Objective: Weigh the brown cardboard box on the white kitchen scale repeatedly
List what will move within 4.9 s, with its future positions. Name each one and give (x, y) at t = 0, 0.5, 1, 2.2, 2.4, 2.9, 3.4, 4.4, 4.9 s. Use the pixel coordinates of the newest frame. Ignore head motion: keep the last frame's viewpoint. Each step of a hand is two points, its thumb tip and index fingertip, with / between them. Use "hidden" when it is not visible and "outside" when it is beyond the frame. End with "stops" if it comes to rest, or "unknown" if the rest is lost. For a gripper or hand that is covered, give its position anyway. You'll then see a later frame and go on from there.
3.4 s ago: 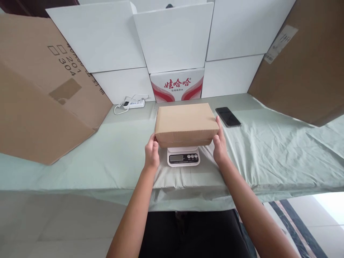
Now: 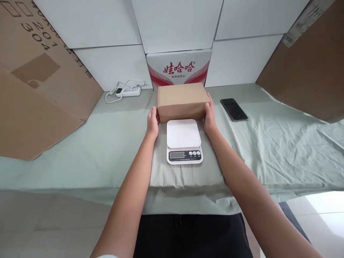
small brown cardboard box: (182, 102) (183, 102) (183, 102) (182, 101) (182, 102) (185, 96) (187, 108) (190, 118) (184, 96)
right hand: (207, 102)/(205, 92) (206, 102)/(205, 93) (206, 102)/(204, 93) (206, 102)/(202, 93) (205, 102)/(202, 93) (211, 104)/(211, 88) (216, 116)/(217, 90) (220, 131)/(222, 105) (205, 101)/(210, 86)

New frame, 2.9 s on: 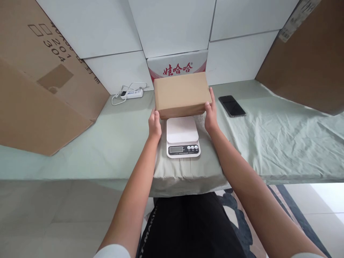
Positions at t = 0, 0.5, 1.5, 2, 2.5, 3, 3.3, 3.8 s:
small brown cardboard box: (182, 95) (184, 105) (187, 115) (182, 96) (183, 102) (183, 102) (182, 97) (185, 112)
left hand: (156, 109)/(163, 108) (150, 123)/(159, 115) (150, 131)/(160, 122) (151, 105)/(161, 103) (150, 105)/(157, 103) (153, 106)/(164, 108) (153, 106)/(162, 104) (152, 130)/(162, 120)
right hand: (206, 101)/(207, 87) (209, 111)/(211, 88) (214, 124)/(216, 101) (201, 99)/(206, 85) (204, 102)/(208, 90) (201, 104)/(203, 93) (200, 103)/(210, 86) (208, 125)/(216, 102)

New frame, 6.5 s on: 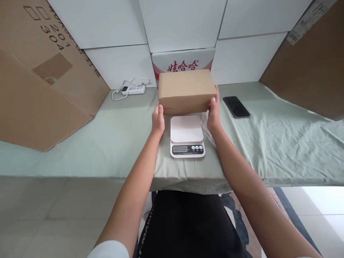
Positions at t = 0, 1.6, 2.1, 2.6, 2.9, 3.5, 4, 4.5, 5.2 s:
small brown cardboard box: (187, 92) (184, 95) (184, 101) (184, 100) (189, 92) (194, 115) (190, 109) (186, 96) (185, 100)
left hand: (159, 104)/(164, 97) (154, 103)/(161, 104) (147, 104)/(155, 104) (156, 104)/(166, 106) (155, 106)/(163, 100) (154, 129)/(164, 120) (147, 129)/(158, 117) (150, 103)/(162, 101) (148, 101)/(157, 102)
right hand: (213, 99)/(212, 84) (205, 100)/(206, 88) (211, 102)/(213, 93) (205, 102)/(204, 92) (213, 103)/(213, 85) (222, 126)/(222, 107) (228, 118)/(223, 98) (207, 100)/(208, 86) (207, 103)/(213, 91)

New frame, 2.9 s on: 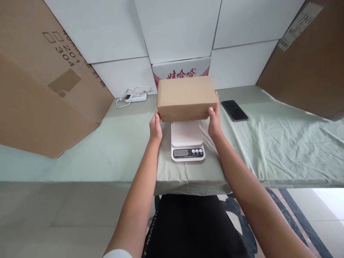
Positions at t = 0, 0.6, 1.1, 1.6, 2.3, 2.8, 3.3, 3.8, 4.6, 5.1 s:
small brown cardboard box: (187, 99) (192, 120) (188, 114) (184, 102) (184, 105) (184, 103) (191, 115) (193, 119) (187, 103) (188, 105)
left hand: (155, 113)/(163, 107) (155, 135)/(165, 126) (148, 135)/(158, 123) (151, 110)/(163, 107) (149, 108)/(158, 108) (158, 109)/(165, 109) (155, 133)/(165, 122) (155, 139)/(161, 123) unknown
right hand: (209, 108)/(210, 91) (218, 129)/(219, 111) (223, 122)/(219, 103) (204, 106)/(205, 92) (204, 108)/(210, 96) (200, 107)/(202, 96) (215, 126)/(218, 108) (221, 129)/(222, 112) (206, 106)/(205, 95) (218, 105)/(224, 96)

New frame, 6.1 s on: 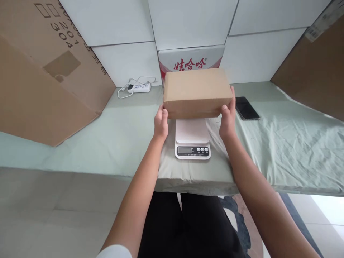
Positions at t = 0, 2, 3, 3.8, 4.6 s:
small brown cardboard box: (197, 94) (193, 100) (193, 100) (192, 98) (200, 117)
left hand: (164, 108)/(171, 102) (164, 100)/(170, 102) (149, 103)/(162, 104) (167, 100)/(172, 105) (165, 133)/(174, 123)
right hand: (222, 106)/(226, 86) (213, 104)/(220, 91) (220, 102)/(226, 93) (211, 104)/(213, 92) (225, 134)/(235, 111)

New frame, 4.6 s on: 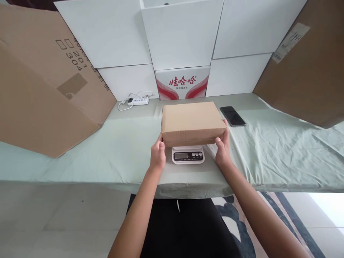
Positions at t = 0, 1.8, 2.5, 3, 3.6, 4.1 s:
small brown cardboard box: (192, 125) (186, 110) (187, 110) (186, 110) (186, 110) (190, 121)
left hand: (162, 140)/(170, 131) (154, 112)/(159, 113) unknown
right hand: (214, 138)/(221, 119) (209, 112)/(215, 103) (207, 112)/(209, 106) (204, 114)/(202, 105) (203, 123)/(210, 103) (209, 130)/(215, 113)

